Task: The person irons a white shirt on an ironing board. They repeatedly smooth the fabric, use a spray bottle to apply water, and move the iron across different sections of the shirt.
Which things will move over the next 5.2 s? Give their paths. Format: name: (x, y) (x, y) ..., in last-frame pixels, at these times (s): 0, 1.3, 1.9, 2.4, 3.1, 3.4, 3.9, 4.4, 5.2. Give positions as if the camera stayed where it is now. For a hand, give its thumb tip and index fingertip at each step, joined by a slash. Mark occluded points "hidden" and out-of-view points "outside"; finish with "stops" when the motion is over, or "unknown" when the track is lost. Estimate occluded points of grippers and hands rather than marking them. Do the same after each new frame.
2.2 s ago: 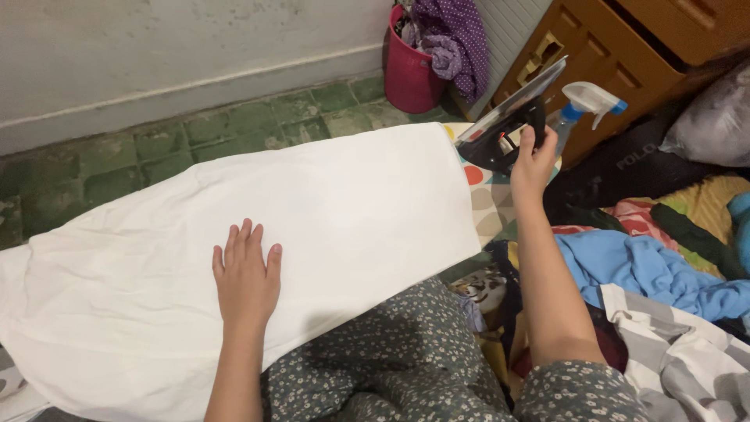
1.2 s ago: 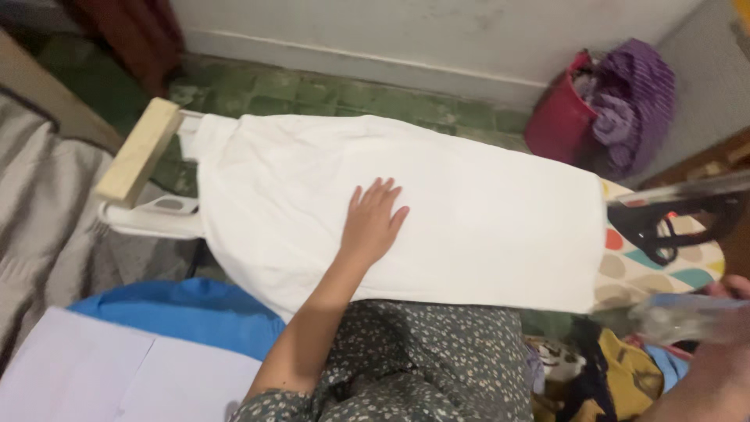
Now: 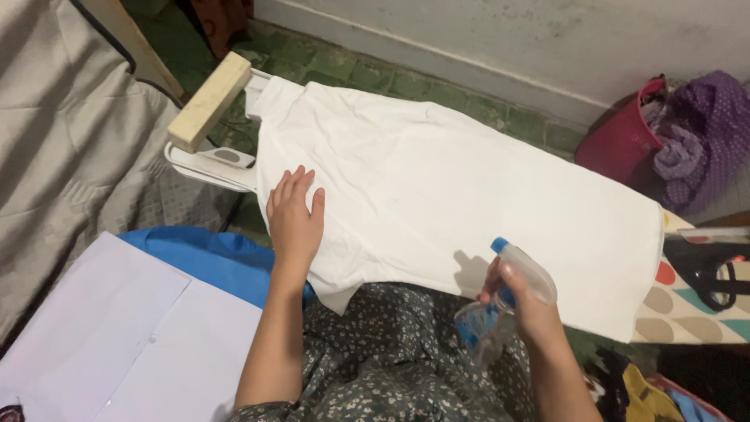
clear spray bottle with blue nozzle: (498, 305) (600, 364) (550, 339) (552, 300) (499, 321) (513, 340) (486, 287) (595, 356) outside
left hand: (320, 192)/(312, 174) (384, 206)/(379, 186) (389, 210)/(383, 188) (384, 210)/(377, 189) (384, 212)/(378, 191) (384, 211)/(371, 182) (329, 209)/(284, 185) (416, 212)/(406, 178) (522, 251)/(523, 224)
right hand: (502, 265)/(490, 272) (623, 334)/(600, 327) (564, 311)/(546, 306) (578, 263)/(555, 261) (502, 288)/(489, 290) (513, 308)/(501, 307) (495, 256)/(483, 252) (615, 324)/(592, 320) outside

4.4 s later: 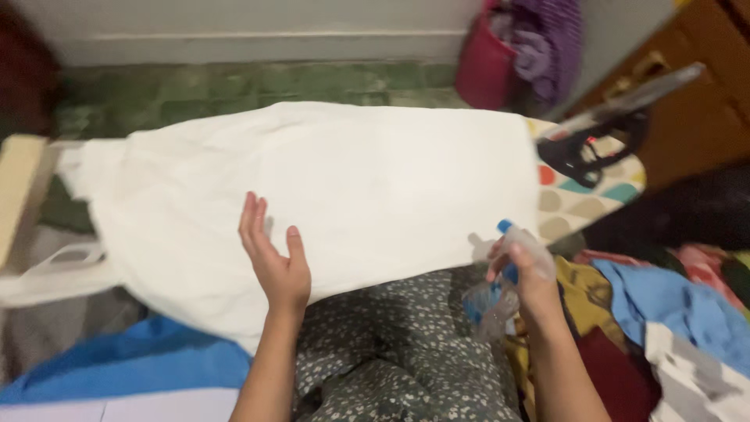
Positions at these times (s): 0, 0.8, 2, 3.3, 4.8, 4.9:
clear spray bottle with blue nozzle: (502, 285) (689, 166) hidden hidden hidden hidden
white shirt: (311, 205) (311, 205) (326, 207) (300, 188) (300, 202) (302, 199)
left hand: (291, 229)/(264, 201) (415, 215)/(407, 189) (284, 311)/(287, 283) (240, 350)/(237, 312) (121, 229)/(76, 229) (153, 254)/(95, 247)
right hand: (507, 248)/(492, 250) (714, 135)/(744, 138) (484, 272)/(478, 254) (552, 131)/(554, 132) (395, 211)/(395, 198) (394, 211)/(394, 198)

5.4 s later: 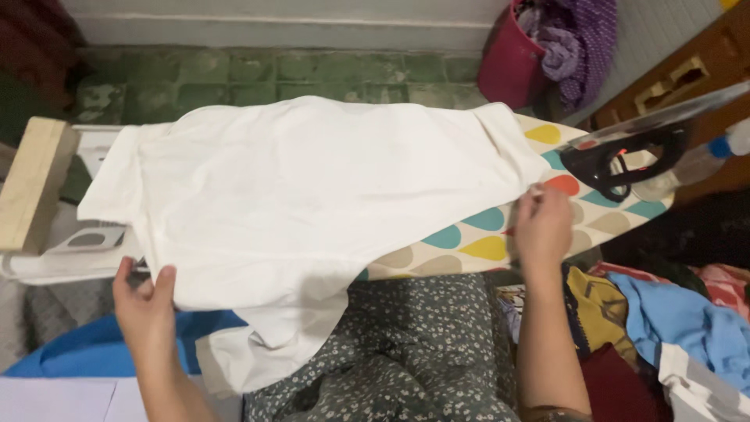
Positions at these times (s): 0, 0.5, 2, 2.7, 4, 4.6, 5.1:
white shirt: (311, 199) (309, 193) (335, 191) (354, 193) (338, 198) (340, 190) (292, 170)
left hand: (169, 270)/(130, 260) (198, 300)/(209, 304) (114, 305)/(145, 286) (128, 228)/(127, 233) (155, 253)/(121, 238) (205, 317)/(212, 314) (89, 207)/(107, 194)
right hand: (523, 194)/(531, 190) (538, 161)/(546, 165) (605, 200)/(612, 203) (504, 199)/(508, 193) (438, 199)/(440, 181) (552, 223)/(568, 229) (520, 90)/(519, 68)

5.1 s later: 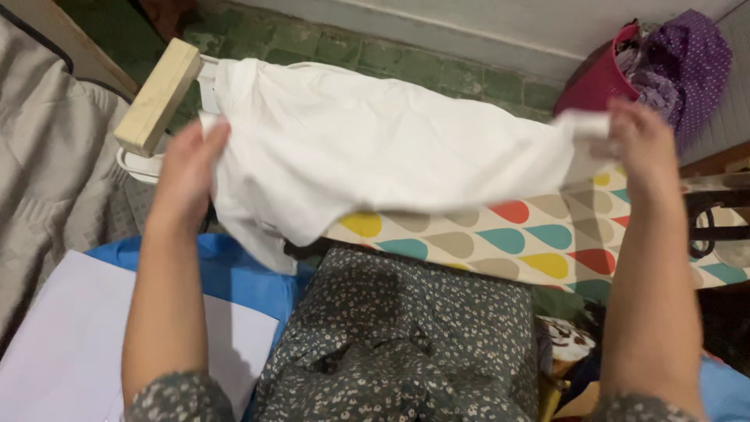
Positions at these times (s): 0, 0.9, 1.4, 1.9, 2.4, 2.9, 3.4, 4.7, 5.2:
black and silver iron: (715, 211) (715, 211) outside (614, 212) (396, 217) (434, 212) (329, 176) (322, 242) (312, 189)
white shirt: (387, 147) (400, 172) (393, 175) (381, 181) (373, 169) (389, 170) (407, 184) (402, 172) (410, 167)
left hand: (220, 129)/(232, 123) (249, 266)/(258, 256) (239, 220)/(233, 215) (247, 200)/(231, 197) (237, 195)/(232, 199) (236, 195)/(233, 199) (228, 199)/(230, 202) (250, 142)/(233, 148) (232, 119)/(234, 132)
right hand: (626, 127)/(629, 106) (628, 239)/(620, 235) (728, 240)/outside (700, 65)/(714, 61) (403, 218)/(429, 187) (427, 243)/(446, 214) (325, 171)/(361, 151) (358, 237)/(391, 215) (329, 184)/(362, 166)

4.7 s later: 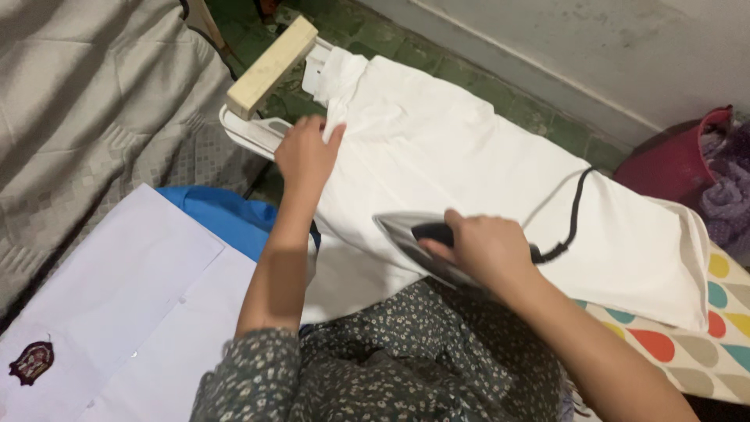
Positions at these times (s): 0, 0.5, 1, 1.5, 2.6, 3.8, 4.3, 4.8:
black and silver iron: (445, 249) (425, 197) (420, 196) (465, 256) (369, 177) (486, 268) (382, 194) (468, 274)
left hand: (340, 126)/(323, 126) (330, 100)/(325, 112) (333, 102)/(327, 113) (322, 136)/(299, 110) (302, 184)/(289, 173) (336, 255)/(336, 240) stops
right hand: (423, 245)/(458, 233) (408, 186)/(441, 178) (401, 185)/(436, 175) (446, 256)/(477, 240) (350, 170)/(381, 156) (469, 276)/(500, 261) (363, 189)/(394, 176) (456, 284)/(484, 263)

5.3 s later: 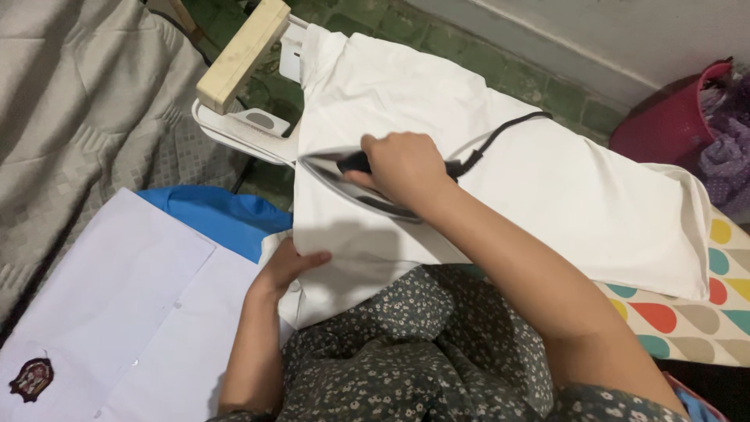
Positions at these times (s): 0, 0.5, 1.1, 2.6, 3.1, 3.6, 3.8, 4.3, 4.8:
black and silver iron: (363, 179) (493, 237) (446, 138) (522, 168) (440, 125) (397, 115) (394, 94) (396, 101) (503, 220)
white shirt: (475, 182) (463, 171) (468, 195) (461, 182) (467, 188) (469, 181) (471, 178) (475, 182) (468, 168)
left hand: (329, 260)/(327, 239) (323, 302)/(328, 262) (322, 294)/(319, 259) (312, 47)/(305, 55) (311, 46)/(302, 51) stops
right hand: (346, 177)/(377, 159) (478, 250)/(504, 228) (427, 128)/(463, 116) (493, 154)/(526, 144) (415, 114)/(450, 105) (378, 97)/(411, 86) (372, 80)/(407, 73) (374, 84)/(408, 77) (490, 216)/(523, 206)

